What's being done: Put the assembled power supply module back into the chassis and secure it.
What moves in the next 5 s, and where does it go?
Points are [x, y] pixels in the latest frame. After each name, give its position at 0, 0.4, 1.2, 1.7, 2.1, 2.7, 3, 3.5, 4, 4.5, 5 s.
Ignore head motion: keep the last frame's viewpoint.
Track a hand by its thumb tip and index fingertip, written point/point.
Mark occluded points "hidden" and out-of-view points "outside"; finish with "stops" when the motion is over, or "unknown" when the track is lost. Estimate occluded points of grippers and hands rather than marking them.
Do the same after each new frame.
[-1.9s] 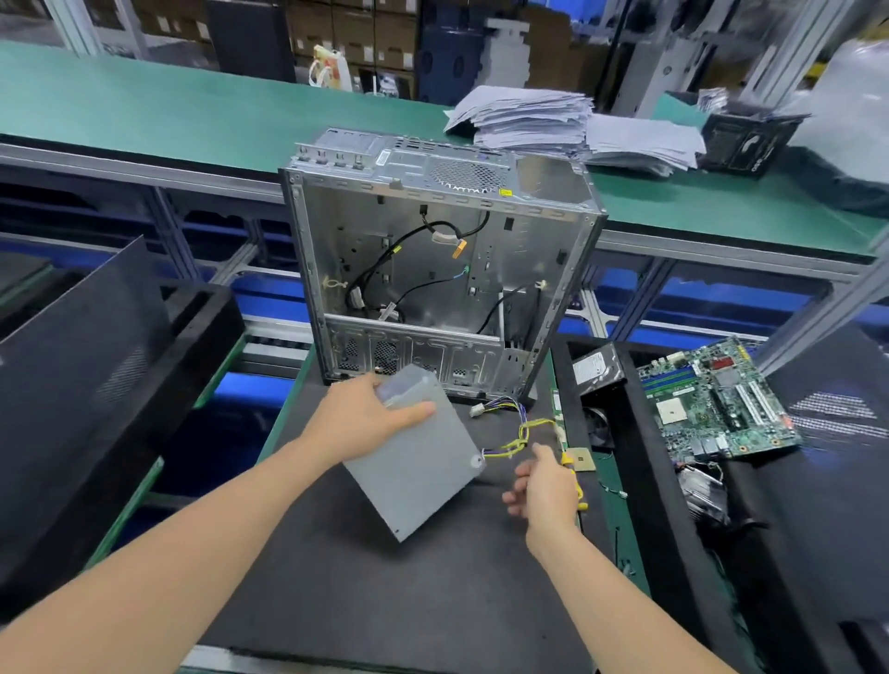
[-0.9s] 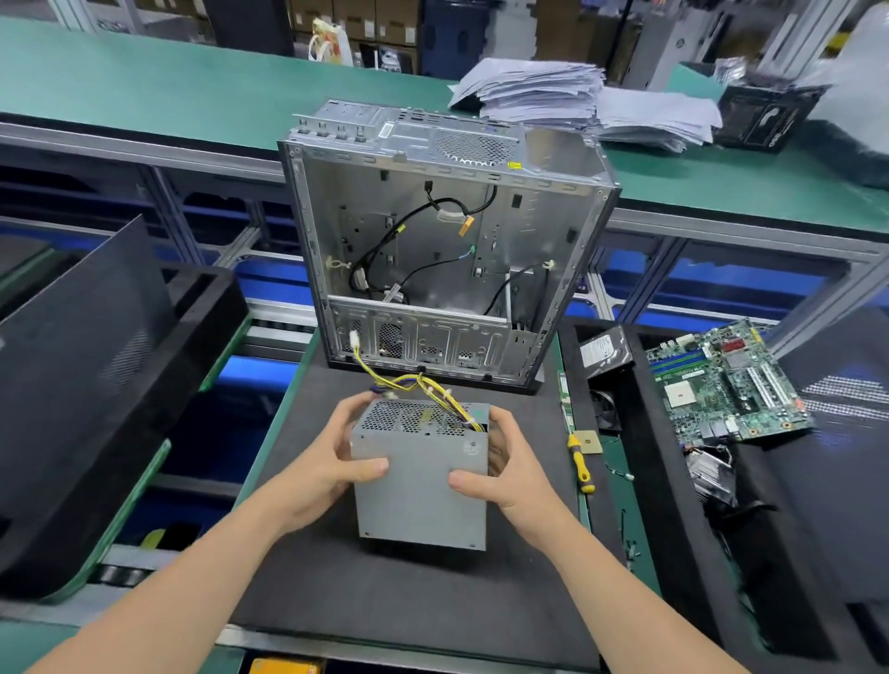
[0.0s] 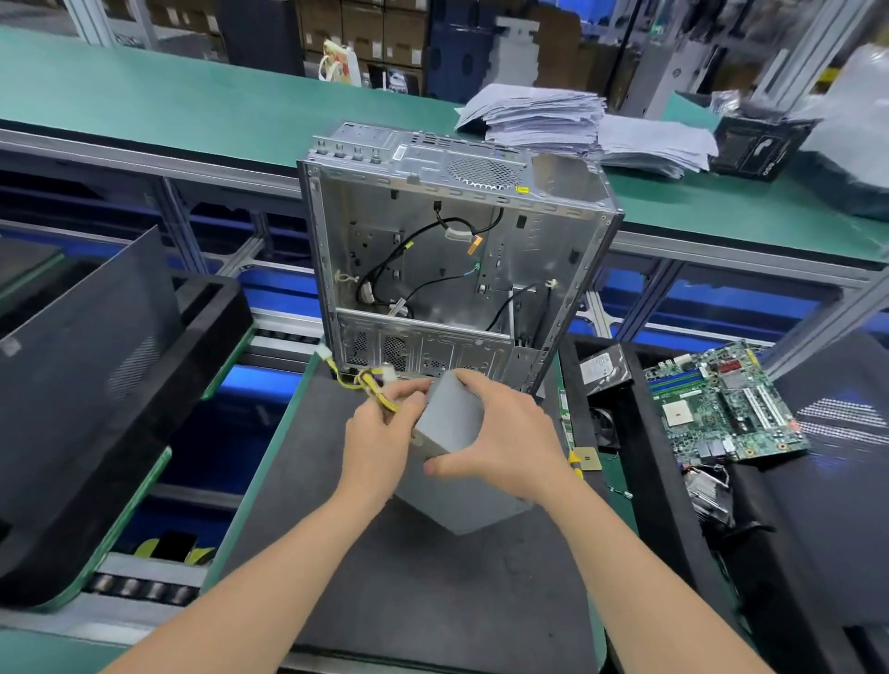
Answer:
grey power supply unit with yellow cables: [456, 459] [443, 472] [460, 474] [468, 473] [470, 472] [480, 473] [485, 469] [464, 431] [476, 448] [472, 453] [476, 455]
left hand: [417, 397]/[433, 384] [413, 438]/[421, 447] [442, 415]/[443, 409] [446, 407]/[437, 417] [442, 407]/[436, 413] [489, 437]/[467, 398] [514, 497]/[479, 414] [452, 367]/[441, 409] [400, 465]/[392, 479] [392, 480]/[364, 487] [392, 502]/[357, 512]
right hand: [425, 467]/[445, 373] [437, 499]/[429, 411] [450, 450]/[490, 403] [520, 429]/[510, 426] [520, 428]/[511, 425] [550, 419]/[508, 423] [560, 425]/[521, 419] [501, 449]/[494, 442] [510, 454]/[509, 459] [513, 454]/[504, 475] [512, 462]/[540, 431]

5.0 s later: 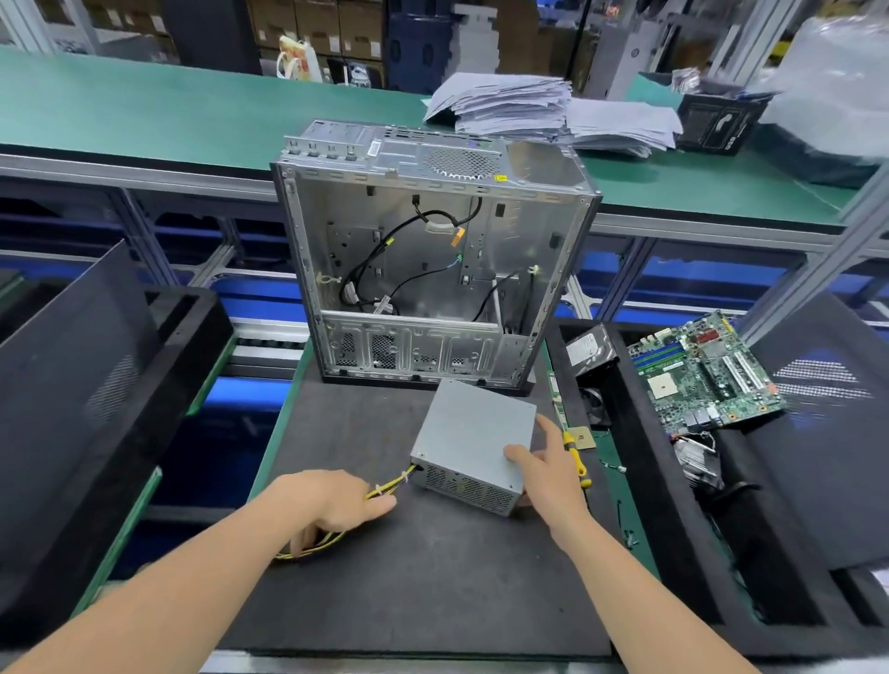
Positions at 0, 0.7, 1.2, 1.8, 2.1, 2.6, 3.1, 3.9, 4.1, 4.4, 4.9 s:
yellow and black screwdriver: [576, 460] [576, 460] [576, 460] [576, 460] [576, 460] [576, 460] [576, 460] [576, 460] [572, 446] [578, 415] [534, 388]
left hand: [395, 499]/[360, 512] [556, 421]/[555, 416] [600, 486]/[601, 462] [587, 485]/[587, 451] [588, 478]/[584, 452] [585, 479]/[587, 454] [586, 479]/[594, 461] [559, 412]/[562, 412] [540, 416]/[529, 412] [510, 402]/[503, 395] [477, 352]/[481, 350]
right hand: [510, 447]/[534, 415] [652, 461]/[640, 451] [673, 480]/[649, 474] [630, 500]/[615, 502] [610, 532]/[611, 523] [608, 528]/[604, 524] [614, 488]/[613, 493] [575, 446]/[590, 453] [570, 461]/[580, 444] [583, 442]/[581, 418] [556, 408]/[538, 384]

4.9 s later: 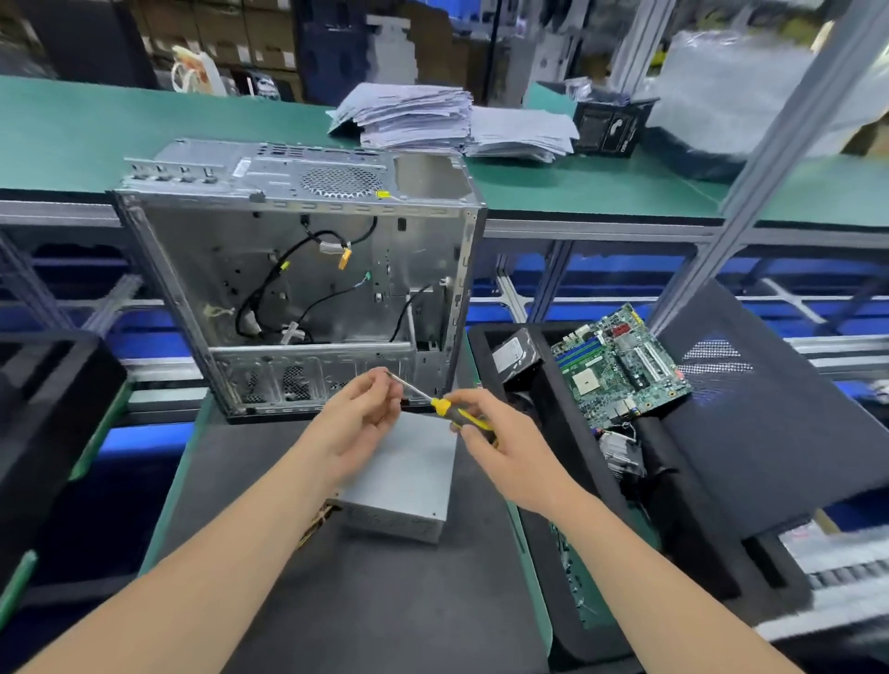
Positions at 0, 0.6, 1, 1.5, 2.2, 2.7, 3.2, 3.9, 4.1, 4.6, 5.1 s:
yellow and black screwdriver: [444, 409] [415, 402] [413, 392] [397, 346] [377, 354] [368, 357] [362, 366] [362, 365] [360, 368] [357, 371] [352, 362]
small screw: [388, 371] [362, 390] [365, 397] [352, 383] [369, 404] [366, 405] hidden hidden hidden hidden hidden
left hand: [384, 376]/[390, 373] [358, 391]/[363, 390] [359, 397]/[359, 396] [345, 385]/[352, 380] [317, 425]/[365, 402] [323, 423]/[365, 401] [372, 401]/[367, 399] stops
right hand: [470, 426]/[448, 403] [448, 413]/[417, 391] [446, 390]/[418, 379] [410, 332]/[412, 324] [379, 342]/[375, 335] [378, 348]/[365, 345] [344, 335]/[381, 338] [336, 327]/[379, 330] [329, 353]/[370, 344] [345, 352]/[360, 351] [355, 368]/[360, 358]

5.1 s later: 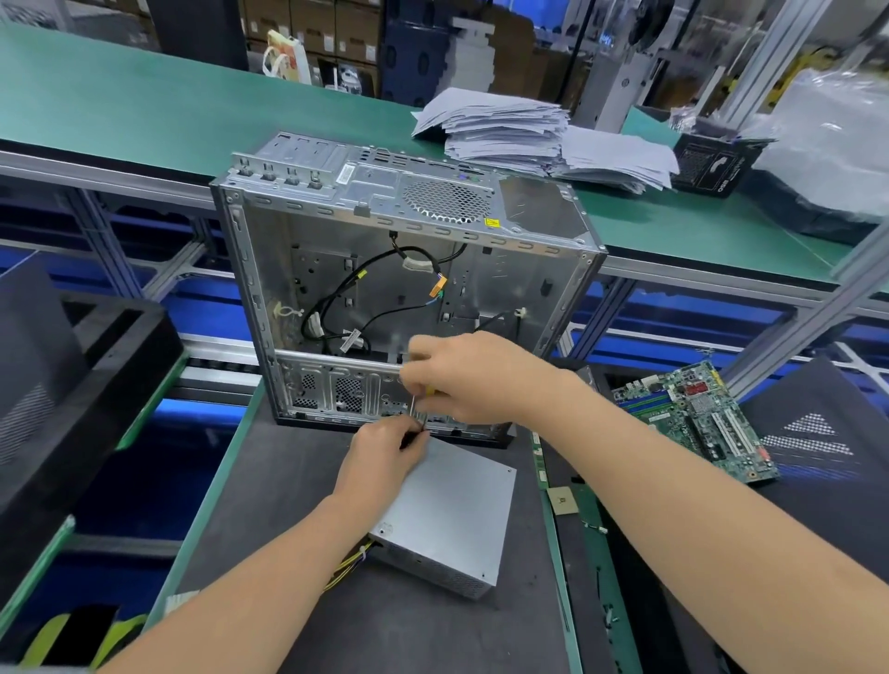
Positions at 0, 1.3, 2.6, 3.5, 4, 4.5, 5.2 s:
yellow and black screwdriver: [424, 395] [430, 397] [437, 397] [435, 399] [427, 395] [435, 392] [495, 461]
left hand: [422, 430]/[419, 433] [423, 433]/[418, 434] [422, 433]/[421, 430] [423, 434]/[419, 432] [422, 434]/[419, 433] [424, 436]/[422, 435] [451, 458]/[428, 437]
right hand: [424, 401]/[430, 390] [398, 379]/[445, 370] [403, 361]/[462, 369] [396, 356]/[459, 364] [409, 378]/[440, 366] [420, 363]/[455, 369] [519, 478]/[505, 467]

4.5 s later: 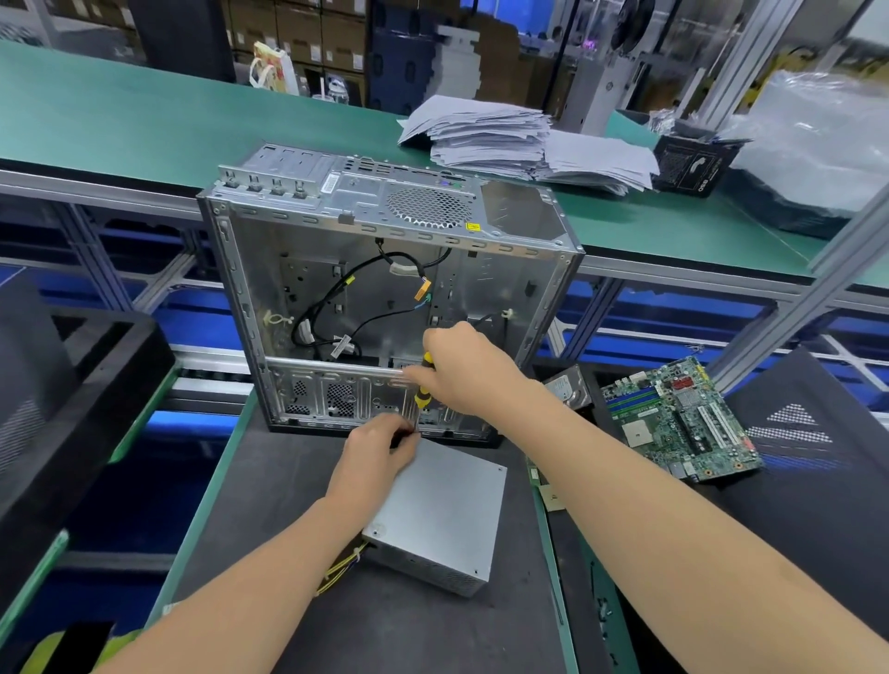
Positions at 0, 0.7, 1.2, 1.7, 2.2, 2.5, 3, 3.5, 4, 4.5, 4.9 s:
grey power supply unit with yellow cables: [438, 514] [447, 521] [414, 528] [407, 518] stops
yellow and black screwdriver: [424, 393] [485, 460] [458, 481] [669, 507] [643, 524] [582, 544] [589, 538] [597, 549] [588, 594] [619, 541] [592, 468]
left hand: [415, 438]/[413, 437] [442, 458]/[419, 439] [404, 470]/[398, 440] [571, 512]/[582, 500] [536, 520]/[550, 504] [532, 522]/[537, 499] [536, 522]/[542, 504] [527, 523]/[542, 510] [527, 526]/[545, 517] [547, 534]/[559, 522] [554, 492]/[561, 481]
right hand: [408, 366]/[443, 370] [509, 476]/[496, 466] [486, 493]/[468, 461] [663, 536]/[662, 524] [627, 552]/[637, 552] [588, 568]/[589, 571] [582, 553]/[601, 566] [588, 558]/[604, 572] [597, 631]/[606, 627] [609, 564]/[631, 577] [559, 484]/[568, 492]

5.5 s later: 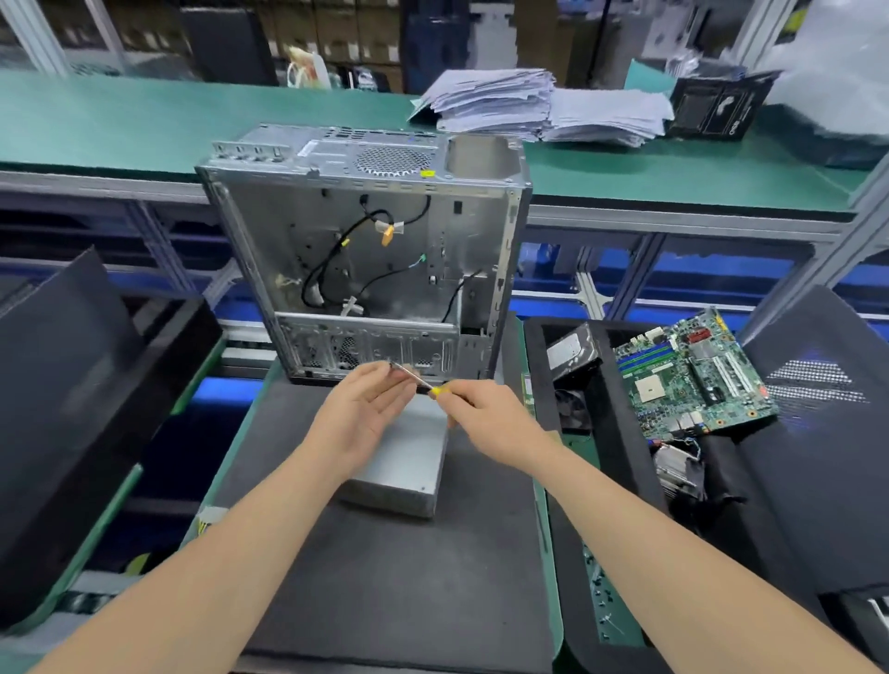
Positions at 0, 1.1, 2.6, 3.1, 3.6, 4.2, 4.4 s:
yellow and black screwdriver: [435, 392] [459, 363] [456, 355] [444, 360] [440, 374] [441, 354] [447, 356]
small screw: [393, 364] [414, 382] [447, 398] [445, 399] hidden hidden hidden
left hand: [389, 368]/[391, 368] [411, 376]/[411, 384] [427, 392]/[441, 394] [439, 407]/[438, 396] [446, 398]/[445, 395] stops
right hand: [444, 393]/[462, 423] [461, 353]/[474, 356] [454, 348]/[451, 341] [452, 353]/[438, 354] [408, 321]/[459, 335] [424, 333]/[453, 334] [419, 313]/[470, 323]

